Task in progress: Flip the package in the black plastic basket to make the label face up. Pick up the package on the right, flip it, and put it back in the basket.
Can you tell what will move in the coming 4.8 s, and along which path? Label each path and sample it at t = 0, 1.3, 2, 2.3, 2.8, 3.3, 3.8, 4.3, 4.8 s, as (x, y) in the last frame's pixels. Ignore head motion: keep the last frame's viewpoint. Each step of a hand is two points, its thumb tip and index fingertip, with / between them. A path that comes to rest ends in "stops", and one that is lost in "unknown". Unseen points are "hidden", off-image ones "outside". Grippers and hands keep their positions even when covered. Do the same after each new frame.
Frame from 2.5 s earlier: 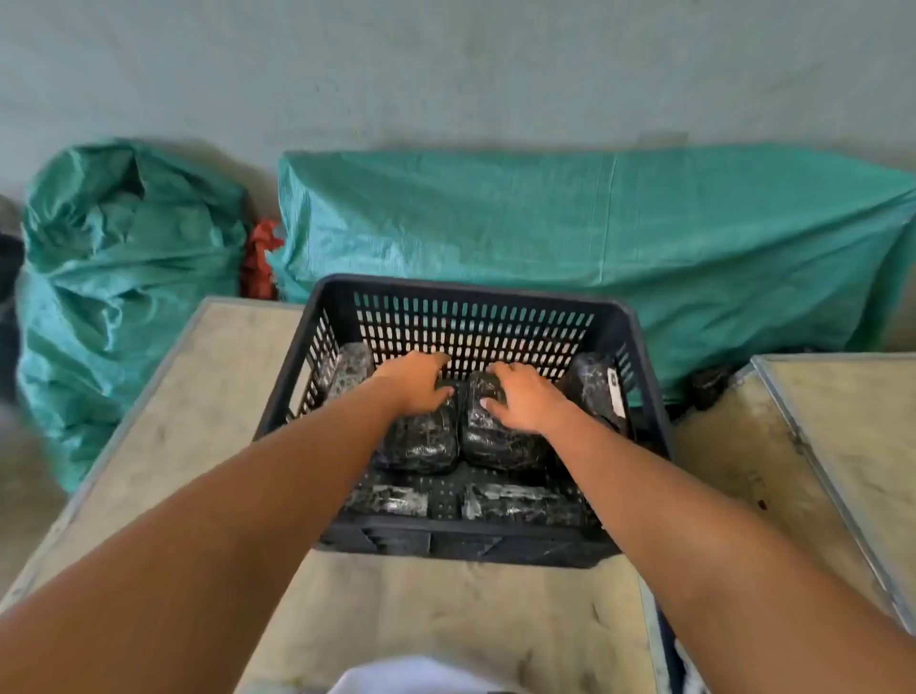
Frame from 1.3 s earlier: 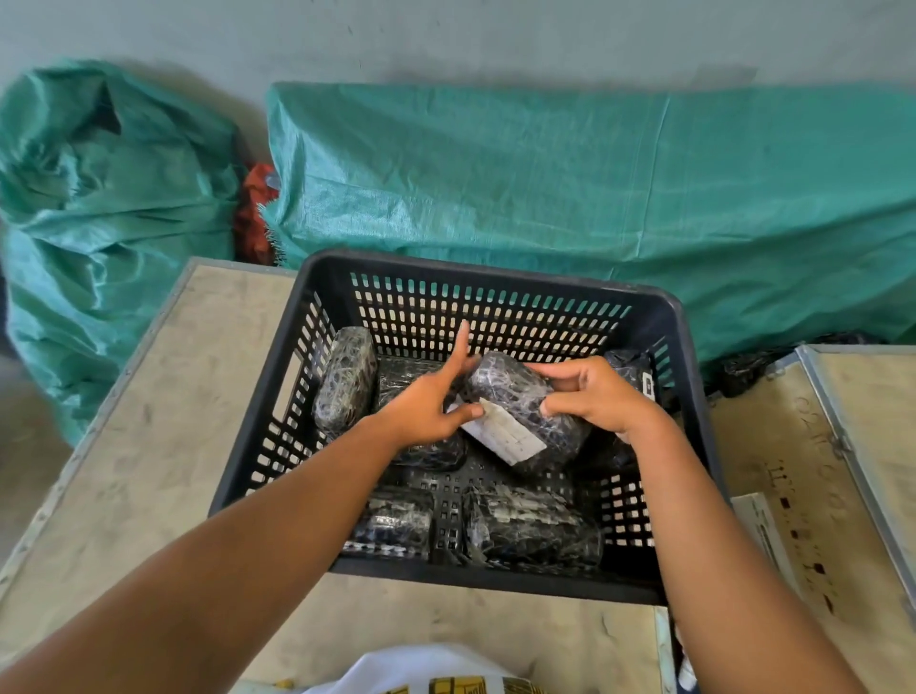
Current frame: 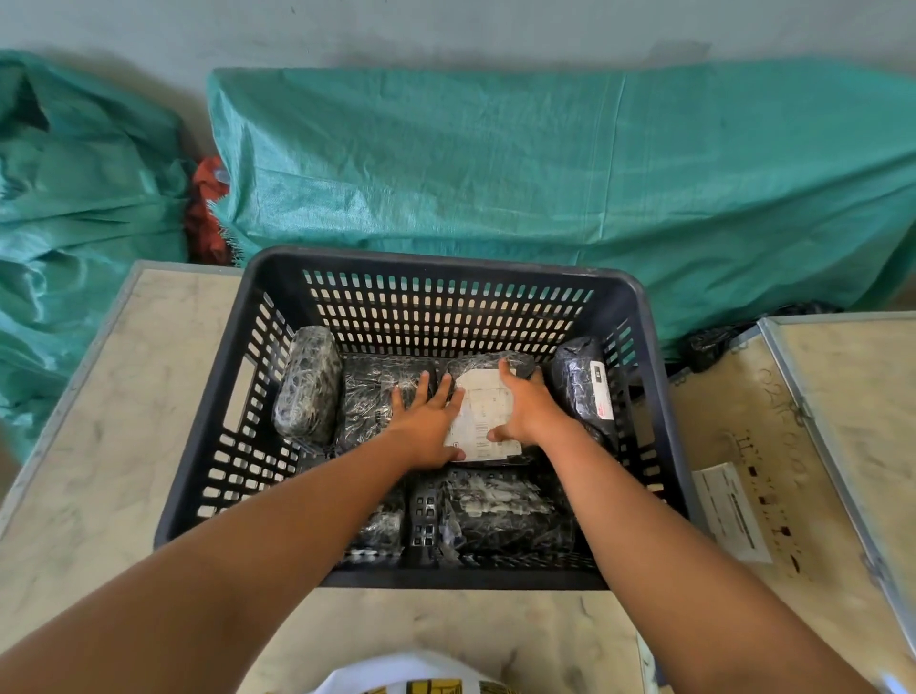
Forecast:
black plastic-wrapped package with white label: (487, 409) (487, 453) (487, 453) (487, 453) (487, 453) (487, 453) (487, 453) (487, 453) hidden
dark package with red-printed label: (584, 391) (554, 401) (571, 390) (559, 378) (516, 399) (496, 397) (499, 397) (510, 437) (532, 521)
left hand: (462, 455)/(459, 386) (461, 452)/(460, 390) (543, 468)/(536, 359) (535, 406)/(524, 311) (475, 355)/(500, 321) (476, 396)/(467, 351) (478, 451)/(466, 364) (499, 446)/(494, 396) (476, 482)/(481, 480)
right hand: (491, 437)/(504, 360) (531, 407)/(559, 354) (569, 367)/(606, 320) (591, 310)/(609, 290) (518, 432)/(550, 336) (502, 424)/(523, 357) (506, 420)/(521, 362) (529, 424)/(518, 378) (539, 531)/(519, 511)

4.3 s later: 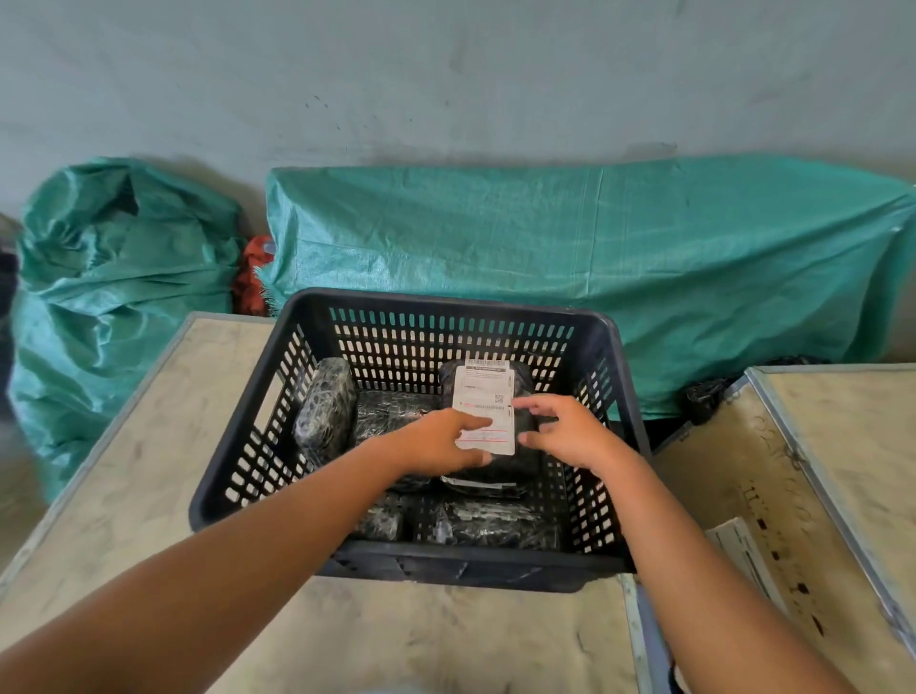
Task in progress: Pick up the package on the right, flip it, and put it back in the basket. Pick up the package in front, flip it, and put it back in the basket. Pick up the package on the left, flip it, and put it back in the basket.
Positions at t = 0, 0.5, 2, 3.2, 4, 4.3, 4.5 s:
dark package with red-printed label: (485, 416) (480, 462) stops
shiny black package with white label: (495, 527) (488, 515) (495, 389) (492, 399) stops
left hand: (490, 457)/(488, 417) (468, 490)/(474, 492) (468, 405)/(476, 337) (469, 408)/(462, 358) (267, 426)/(280, 386) (260, 426)/(278, 384) (258, 431)/(279, 386)
right hand: (517, 441)/(508, 401) (526, 538)/(506, 517) (513, 377)/(523, 328) (494, 427)/(522, 372) (378, 472)/(370, 410) (404, 503)/(367, 429) (415, 487)/(363, 427)

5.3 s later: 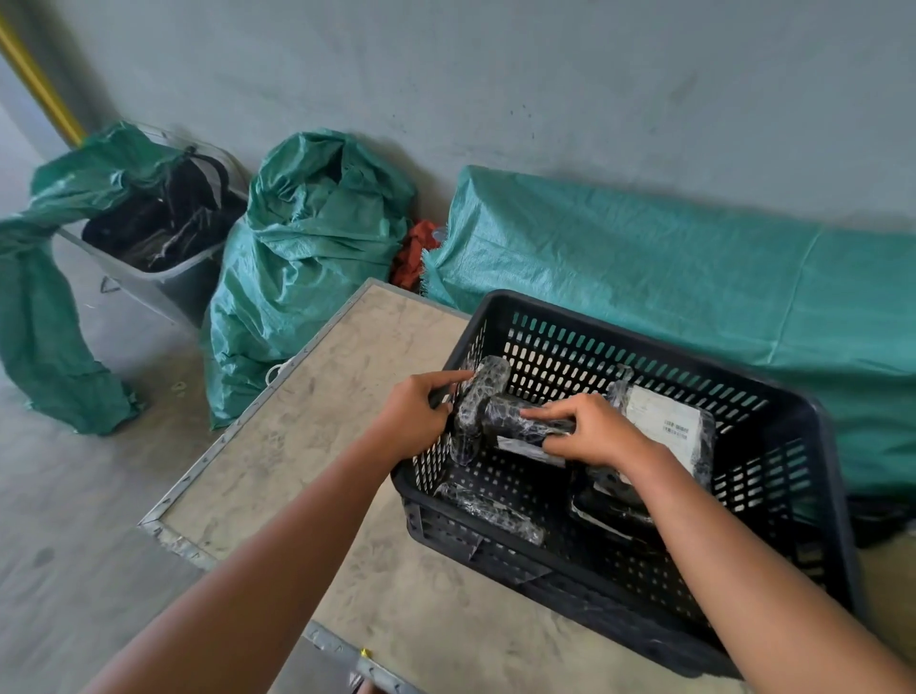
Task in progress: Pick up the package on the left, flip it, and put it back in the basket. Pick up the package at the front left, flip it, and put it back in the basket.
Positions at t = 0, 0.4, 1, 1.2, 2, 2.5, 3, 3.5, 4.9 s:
black package with creased QR label: (530, 428) (552, 449) (595, 428) (573, 409) (542, 416) (539, 433) (534, 441) (533, 438) (537, 462)
bubble-wrapped package with white label: (478, 403) (479, 409) (497, 378) (497, 378) (497, 378) (497, 378) (497, 378) (497, 378) (532, 416)
left hand: (439, 403)/(468, 372) (453, 406)/(471, 369) (555, 402)/(590, 352) (541, 386)/(567, 356) (521, 418)/(532, 372) (519, 450)/(534, 394) (513, 446)/(514, 398) (547, 409)/(551, 363) (463, 394)/(464, 338)
right hand: (542, 445)/(515, 413) (577, 444)/(570, 402) (665, 391)/(652, 358) (636, 406)/(653, 346) (542, 447)/(576, 386) (538, 439)/(565, 415) (548, 479)/(564, 429) (535, 453)/(554, 421) (549, 418)/(548, 373)

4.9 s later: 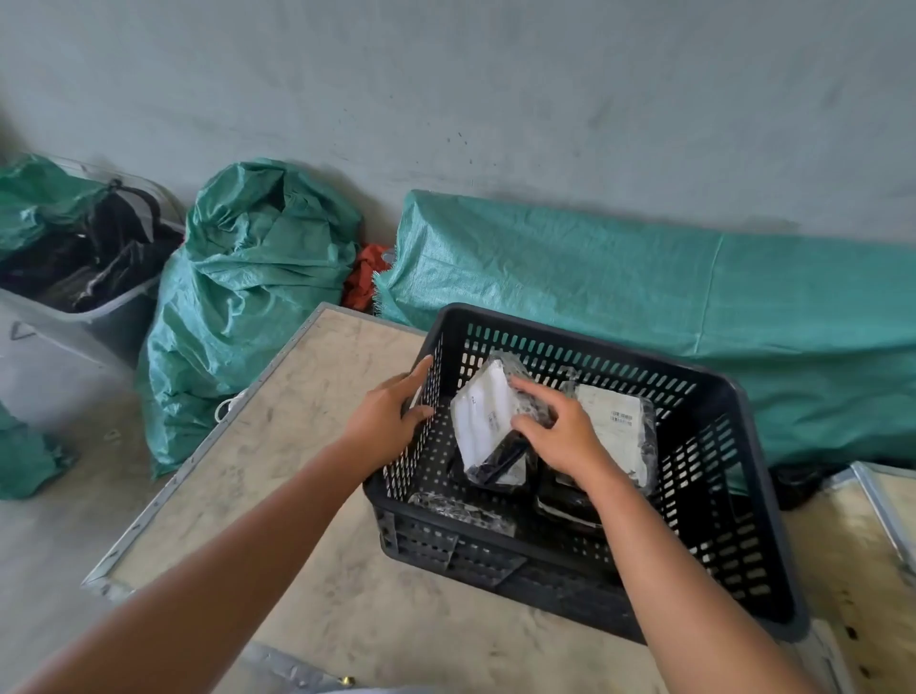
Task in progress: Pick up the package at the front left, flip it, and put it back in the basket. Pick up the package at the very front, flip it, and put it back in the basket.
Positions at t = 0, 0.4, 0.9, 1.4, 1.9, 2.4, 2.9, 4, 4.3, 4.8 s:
bubble-wrapped package with white label: (495, 418) (559, 392) (551, 353) (510, 393) (518, 404) (528, 400) (541, 404) stops
black wrapped package with barcode label: (465, 514) (465, 514) (465, 514) (465, 514) (465, 514) (465, 514) (478, 515) (502, 463) (543, 413) (529, 384)
left hand: (429, 404)/(425, 351) (493, 386)/(511, 353) (501, 370)/(516, 329) (473, 402)/(487, 372) (485, 468)/(489, 400) (498, 406)/(501, 357) (446, 518)/(467, 496) (474, 425)/(486, 369) (499, 407)/(515, 343) (502, 368)/(502, 318)
right hand: (511, 418)/(506, 376) (594, 368)/(575, 334) (582, 350)/(589, 303) (521, 419)/(538, 371) (522, 452)/(532, 399) (534, 432)/(542, 388) (520, 516)/(490, 497) (529, 463)/(522, 427) (579, 396)/(573, 363) (522, 418)/(559, 348)

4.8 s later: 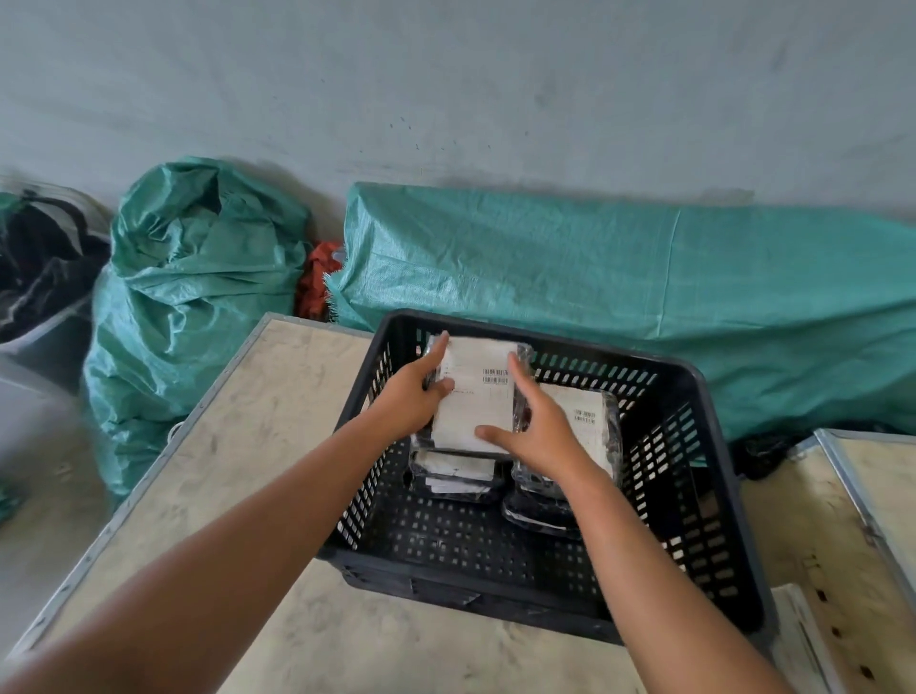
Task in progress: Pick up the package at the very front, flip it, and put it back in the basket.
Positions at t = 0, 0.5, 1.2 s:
black wrapped package with barcode label: (477, 396) (468, 408) (469, 414)
left hand: (451, 379)/(446, 325) (447, 420)/(446, 365) (449, 439)/(447, 385)
right hand: (472, 433)/(509, 353) (461, 442)/(499, 376) (462, 441)/(498, 398)

